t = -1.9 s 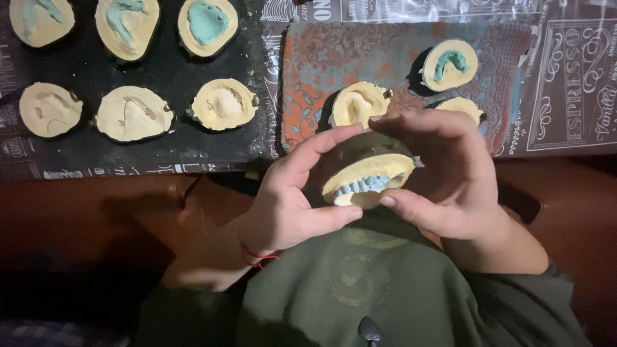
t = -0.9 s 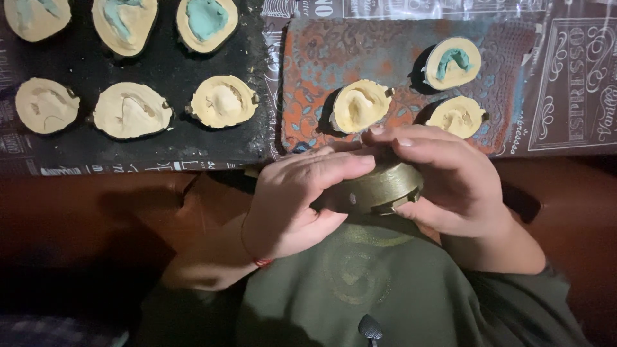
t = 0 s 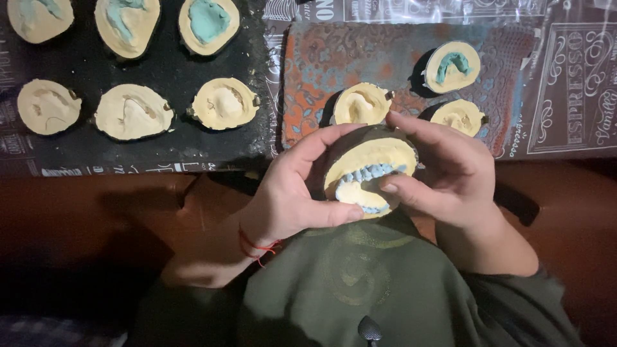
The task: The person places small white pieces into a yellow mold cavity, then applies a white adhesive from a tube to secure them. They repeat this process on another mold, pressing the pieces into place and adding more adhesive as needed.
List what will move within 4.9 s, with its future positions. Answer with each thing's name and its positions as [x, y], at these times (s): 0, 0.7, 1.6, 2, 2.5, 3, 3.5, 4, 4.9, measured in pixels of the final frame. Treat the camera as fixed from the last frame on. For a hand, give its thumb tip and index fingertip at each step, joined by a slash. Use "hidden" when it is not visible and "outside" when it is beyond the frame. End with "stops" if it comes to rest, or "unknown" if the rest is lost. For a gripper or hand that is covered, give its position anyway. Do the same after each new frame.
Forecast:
metal flask with yellow plaster mold and blue teeth: [370, 172] [339, 138] [337, 132] [340, 138] [335, 141] [334, 147] [335, 147] [344, 146] [343, 141]
left hand: [361, 216]/[361, 128] [337, 175]/[330, 103] [358, 161]/[331, 97] [364, 163]/[343, 98] [360, 162]/[344, 102] [359, 170]/[348, 109] [360, 167]/[344, 107] [348, 162]/[339, 108] [342, 160]/[338, 107]
right hand: [386, 184]/[398, 118] outside [373, 153]/[394, 126] [380, 149]/[364, 145] [375, 151]/[362, 149] [374, 159]/[362, 156] [379, 153]/[368, 142] [369, 162]/[376, 162] [377, 143]/[382, 153]

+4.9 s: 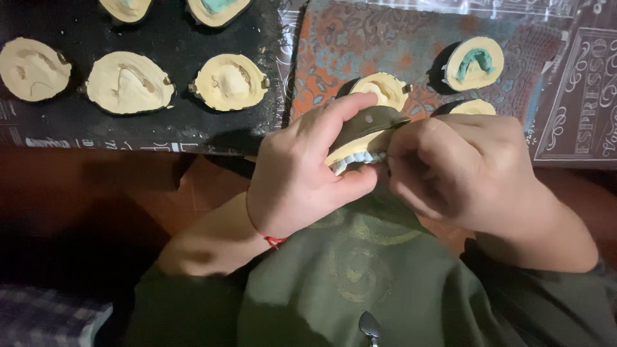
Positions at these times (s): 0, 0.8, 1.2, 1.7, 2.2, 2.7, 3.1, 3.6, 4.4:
metal flask with yellow plaster mold and blue teeth: [366, 138] [368, 137] [366, 138] [364, 137] [361, 137] [360, 137] [364, 148] [368, 152] [373, 160]
left hand: [362, 158]/[366, 101] [368, 168]/[371, 100] [374, 166]/[368, 102] [370, 169]/[367, 99] [371, 165]/[366, 100] [374, 163]/[365, 103] [375, 173]/[367, 100] [374, 172]/[374, 101] [374, 188]/[378, 117]
right hand: [404, 143]/[411, 155] [411, 142]/[417, 160] [408, 141]/[414, 157] [401, 145]/[410, 156] [401, 142]/[407, 153] [400, 152]/[400, 148] [474, 107]/[485, 103] [460, 104]/[476, 96] [446, 122]/[457, 122]

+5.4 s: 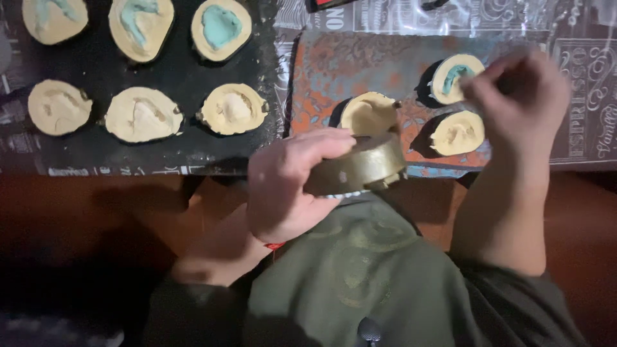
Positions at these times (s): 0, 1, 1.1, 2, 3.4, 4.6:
metal flask with yellow plaster mold and blue teeth: [357, 167] [368, 120] [371, 123] [379, 147] [379, 152] [379, 156]
yellow and black glue tube: [435, 4] [475, 64] [486, 118] [478, 194] [477, 195] [483, 198]
left hand: [353, 174]/[349, 146] [364, 120]/[352, 91] [367, 126]/[354, 95] [365, 149]/[366, 126] [371, 151]/[369, 134] [372, 156]/[366, 134]
right hand: [461, 75]/[486, 82] [474, 69]/[484, 33] [478, 129]/[507, 93] [481, 206]/[489, 175] [489, 226]/[479, 175] [490, 225]/[488, 178]

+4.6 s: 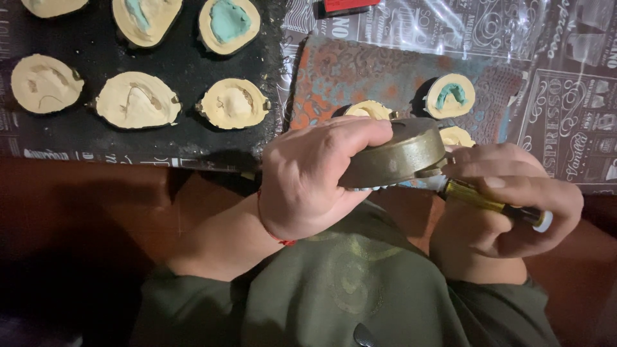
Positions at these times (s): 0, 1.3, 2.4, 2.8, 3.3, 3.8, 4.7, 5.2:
yellow and black glue tube: [484, 201] [477, 210] [472, 214] [468, 216] [462, 218] [460, 219] [462, 222] [467, 220]
right hand: [488, 228]/[489, 183] [470, 235]/[491, 201] [473, 241]/[475, 198] [464, 240]/[477, 207] [458, 237]/[481, 211] [482, 227]/[479, 210] [462, 246]/[481, 215] [474, 253]/[473, 208]

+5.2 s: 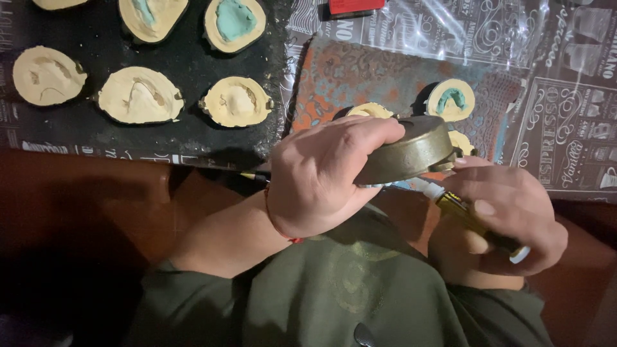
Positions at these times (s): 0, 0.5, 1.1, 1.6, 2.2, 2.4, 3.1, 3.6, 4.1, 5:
metal flask with yellow plaster mold and blue teeth: [403, 151] [404, 151] [403, 153] [405, 154] [400, 156] [395, 159] [397, 165] [394, 164] [380, 146] [391, 45]
yellow and black glue tube: [470, 219] [472, 223] [480, 230] [464, 228] [501, 217] [500, 222] [486, 233] [520, 248] [519, 200] [505, 181]
left hand: [399, 148]/[395, 130] [391, 150]/[397, 130] [397, 155]/[395, 134] [398, 157]/[398, 135] [385, 158]/[392, 132] [392, 159]/[386, 131] [400, 170]/[389, 139] [394, 167]/[385, 138] [382, 167]/[371, 115] [398, 45]/[403, 10]
right hand: [476, 252]/[478, 206] [467, 242]/[485, 215] [479, 253]/[502, 223] [471, 240]/[478, 224] [516, 244]/[531, 214] [508, 252]/[522, 218] [482, 253]/[503, 231] [519, 272]/[545, 248] [544, 218]/[539, 206] [504, 187]/[518, 179]

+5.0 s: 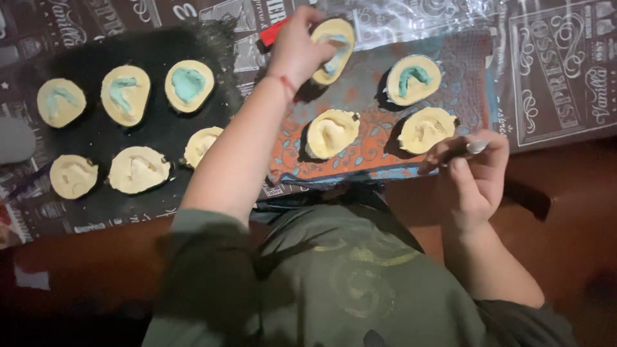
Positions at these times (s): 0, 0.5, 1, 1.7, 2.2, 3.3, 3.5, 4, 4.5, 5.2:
metal flask with yellow plaster mold and blue teeth: [329, 51] [352, 23] [333, 80] [327, 84] stops
yellow and black glue tube: [457, 154] [466, 160] [475, 155] [370, 187] [314, 221] [367, 147] [368, 147] [361, 150] [364, 158] [367, 170]
small white tube cap: hidden hidden hidden hidden hidden hidden hidden [329, 143] [349, 151] [369, 151]
left hand: [332, 50]/[324, 19] [359, 23]/[351, 12] [338, 84]/[351, 59] [340, 156]/[341, 119] [295, 233]/[289, 225] [256, 61]/[259, 66] [257, 63]/[261, 63] [321, 137]/[328, 130] [338, 138]/[342, 142] [284, 44]/[285, 5]
right hand: [457, 161]/[470, 148] [466, 168]/[475, 154] [472, 163]/[483, 151] [376, 182]/[358, 182] [303, 230]/[301, 229] [373, 151]/[349, 134] [372, 151]/[348, 129] [346, 154]/[351, 126] [367, 141]/[355, 135] [368, 173]/[353, 165]

